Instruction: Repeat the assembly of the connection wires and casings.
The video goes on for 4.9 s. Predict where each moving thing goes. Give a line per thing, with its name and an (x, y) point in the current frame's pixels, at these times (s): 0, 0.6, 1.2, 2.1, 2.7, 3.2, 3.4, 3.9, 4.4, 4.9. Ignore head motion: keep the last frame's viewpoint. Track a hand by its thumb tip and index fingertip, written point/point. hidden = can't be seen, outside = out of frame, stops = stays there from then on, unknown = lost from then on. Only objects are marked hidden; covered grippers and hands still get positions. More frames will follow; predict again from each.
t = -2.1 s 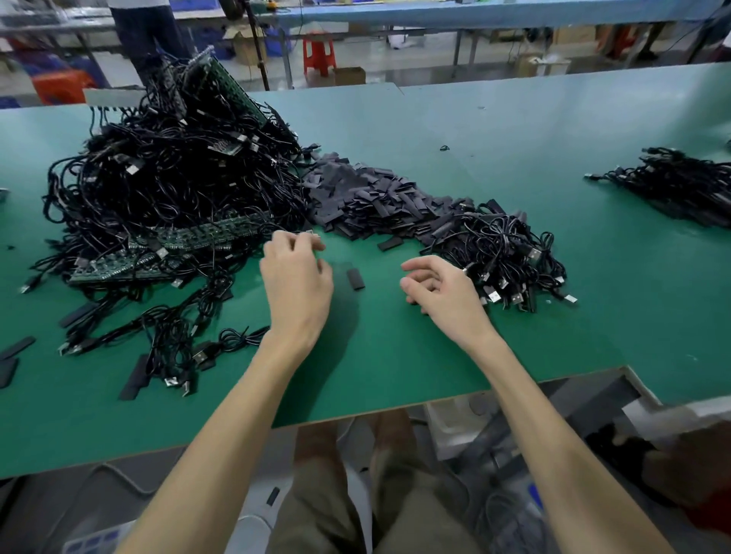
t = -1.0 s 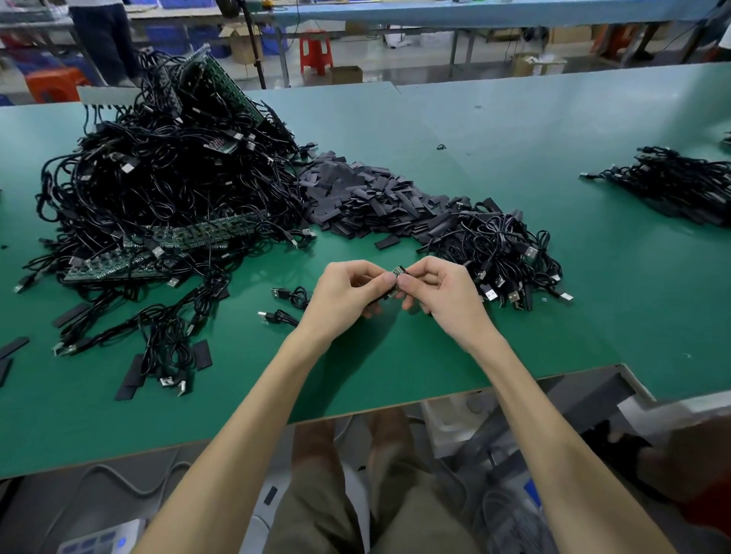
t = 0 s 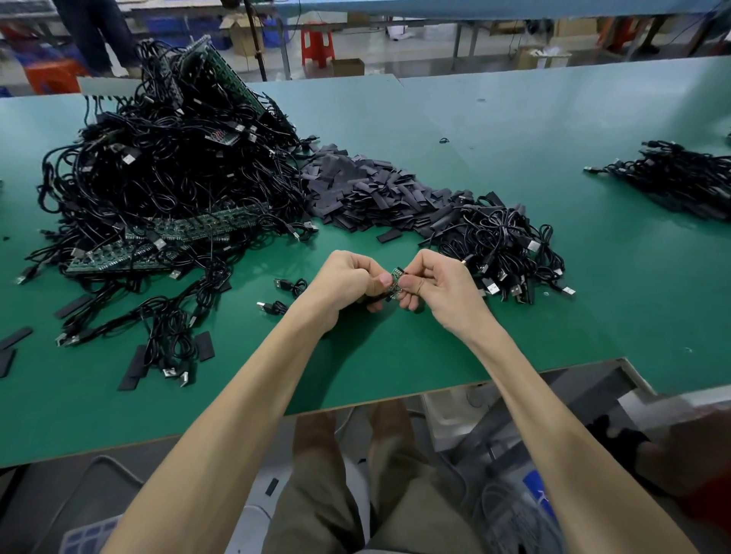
black USB cable with small circuit board: (297, 288) (298, 291) (299, 291) (298, 289) (298, 289) (299, 289) (297, 290) (351, 285) (384, 303) (390, 317)
black USB cable with small circuit board: (278, 308) (279, 311) (289, 311) (285, 307) (283, 310) (281, 311) (281, 315) (226, 346) (231, 354) (265, 340)
left hand: (383, 285)/(384, 290) (387, 270)/(385, 280) (394, 272)/(390, 271) (388, 281)/(382, 282) (388, 283)/(381, 284) (387, 283)/(381, 285) (386, 277)/(381, 280) (311, 256)/(314, 256) (278, 274)/(279, 259) (365, 271)/(357, 265)
right hand: (403, 282)/(408, 286) (400, 272)/(402, 278) (401, 275)/(405, 273) (400, 282)/(407, 280) (399, 283)/(406, 282) (398, 284)/(405, 283) (398, 283)/(405, 285) (427, 256)/(420, 250) (459, 241)/(455, 230) (438, 242)/(430, 242)

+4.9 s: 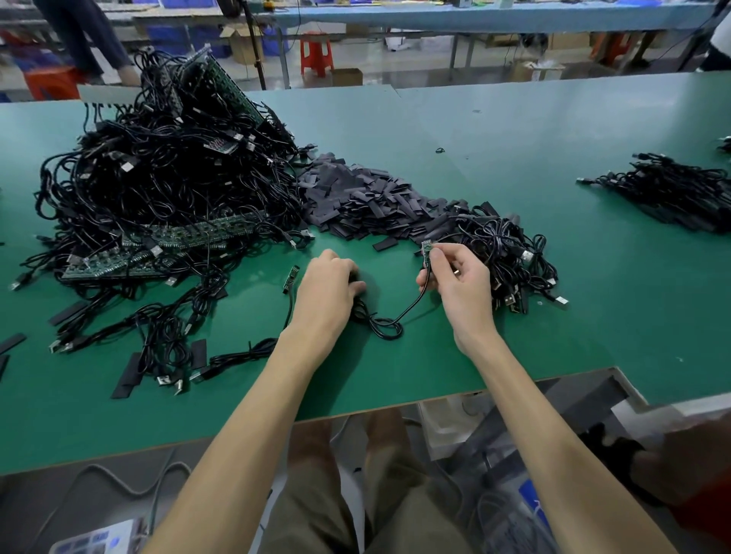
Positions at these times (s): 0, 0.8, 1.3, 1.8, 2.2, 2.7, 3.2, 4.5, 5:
black USB cable with small circuit board: (386, 326) (375, 349) (378, 349) (377, 341) (383, 333) (388, 351) (389, 356) (399, 356) (396, 360)
flat black sleeve casing: (355, 275) (383, 281) (385, 284) (364, 255) (361, 257) (366, 259) (368, 263) (373, 276) (375, 278)
left hand: (361, 279)/(354, 273) (367, 273)/(378, 269) (390, 290)/(389, 270) (367, 264)/(371, 256) (359, 257)/(368, 256) (365, 256)/(371, 258) (372, 264)/(371, 262) (371, 265)/(373, 266) (374, 271)/(378, 271)
right hand: (434, 251)/(426, 252) (402, 274)/(394, 272) (403, 275)/(396, 272) (413, 265)/(408, 257) (429, 258)/(428, 254) (399, 281)/(402, 275) (396, 287)/(400, 281) (390, 292)/(398, 298) (386, 290)/(399, 297)

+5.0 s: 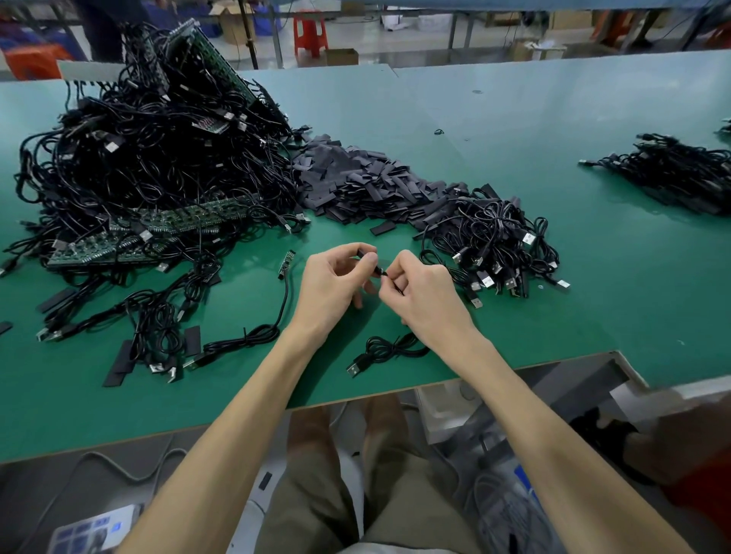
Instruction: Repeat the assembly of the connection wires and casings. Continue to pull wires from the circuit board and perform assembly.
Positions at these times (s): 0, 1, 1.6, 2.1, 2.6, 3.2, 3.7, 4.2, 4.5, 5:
black USB cable with small circuit board: (394, 347) (393, 346) (394, 346) (381, 325) (419, 308) (402, 249) (479, 202) (477, 215) hidden hidden
black USB cable with small circuit board: (259, 335) (259, 335) (259, 335) (259, 335) (259, 335) (259, 335) (259, 335) (259, 335) (259, 335) (208, 353)
flat black sleeve casing: (372, 264) (373, 263) (372, 262) (342, 237) (438, 214) hidden hidden hidden hidden hidden
left hand: (371, 256)/(375, 256) (376, 261)/(374, 257) (373, 267)/(377, 259) (349, 240)/(353, 237) (421, 320)/(415, 302) (392, 259)/(392, 258) (483, 207)/(471, 203) (480, 241)/(461, 251) (427, 215)/(426, 231) (286, 263)/(274, 271)
right hand: (384, 276)/(397, 282) (385, 278)/(393, 287) (384, 281)/(397, 284) (379, 278)/(381, 289) (430, 241)/(428, 251) (427, 248)/(418, 242) (402, 288)/(399, 287) (401, 286)/(399, 285) (394, 293)/(386, 289) (386, 278)/(380, 278)

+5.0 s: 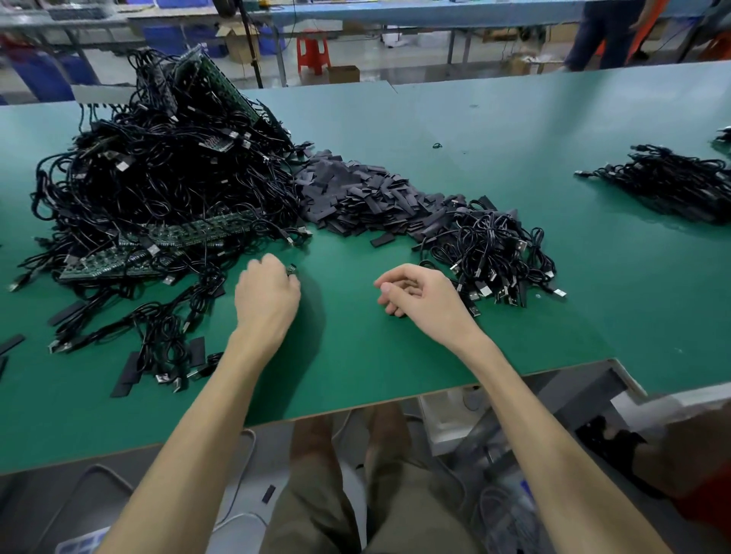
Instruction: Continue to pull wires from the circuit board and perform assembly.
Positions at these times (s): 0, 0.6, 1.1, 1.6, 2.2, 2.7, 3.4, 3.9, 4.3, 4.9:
black USB cable with small circuit board: (215, 362) (354, 315) (366, 317) (385, 343) (385, 345) (383, 348) (382, 348) (381, 350) (377, 356) (373, 347)
flat black sleeve casing: hidden hidden hidden hidden (395, 257) (388, 277) (365, 255) stops
left hand: (289, 274)/(278, 282) (386, 270)/(382, 274) (373, 287)/(369, 299) (382, 247)/(373, 229) (386, 260)/(392, 265) (383, 281)/(386, 279) (368, 257)/(373, 260) (370, 259)/(373, 258) (377, 266)/(376, 259) (370, 259)/(373, 260)
right hand: (386, 288)/(380, 287) (390, 274)/(388, 280) (425, 250)/(414, 262) (408, 261)/(403, 265) (406, 264)/(404, 255) (397, 270)/(384, 255) (394, 271)/(403, 272) (389, 278)/(402, 277) (384, 286)/(400, 285) (379, 286)/(393, 273)

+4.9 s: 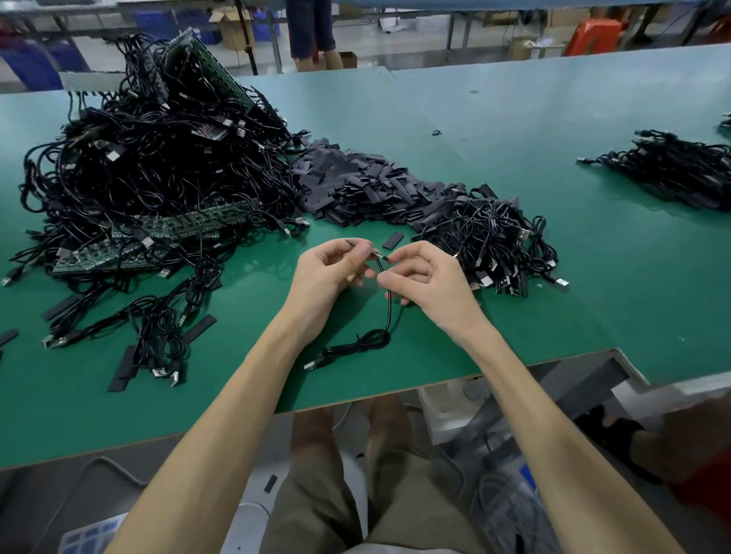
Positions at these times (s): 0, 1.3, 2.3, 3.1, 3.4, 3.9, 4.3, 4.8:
black USB cable with small circuit board: (372, 339) (391, 342) (393, 342) (403, 337) (403, 336) (404, 335) (384, 320) (394, 292)
flat black sleeve casing: (362, 248) (375, 262) (374, 261) (376, 263) (375, 264) (373, 264) (337, 242) hidden
left hand: (369, 250)/(371, 251) (377, 250)/(380, 275) (376, 253)/(380, 270) (375, 260)/(383, 266) (374, 262)/(382, 267) (361, 251)/(380, 263) (327, 232)/(346, 235) (389, 269)/(393, 272)
right hand: (378, 277)/(392, 264) (390, 277)/(400, 281) (388, 271)/(398, 280) (389, 277)/(398, 279) (388, 278)/(398, 280) (379, 278)/(394, 272) (372, 285)/(387, 299) (398, 251)/(407, 273)

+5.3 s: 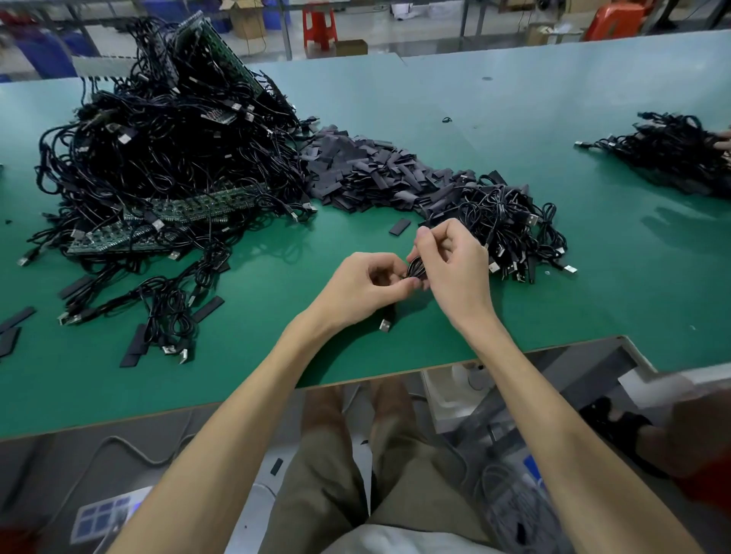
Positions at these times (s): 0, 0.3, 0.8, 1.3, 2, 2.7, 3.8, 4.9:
black USB cable with small circuit board: (413, 273) (400, 247) (465, 186) (475, 197) hidden hidden hidden hidden
green circuit board strip with black cables: (204, 204) (204, 204) (204, 204) (204, 204) (204, 204) (204, 204) (194, 208) (312, 253)
left hand: (417, 283)/(403, 291) (399, 258)/(392, 271) (481, 187)/(467, 197) (367, 227)/(384, 221) (268, 233)/(277, 205) (290, 222)/(283, 216) (286, 200)/(290, 195) (402, 216)/(400, 208)
right hand: (423, 229)/(426, 250) (428, 224)/(427, 243) (395, 257)/(402, 264) (443, 233)/(457, 215) (423, 234)/(427, 227) (418, 239)/(419, 235) (400, 238)/(390, 260) (417, 234)/(408, 229)

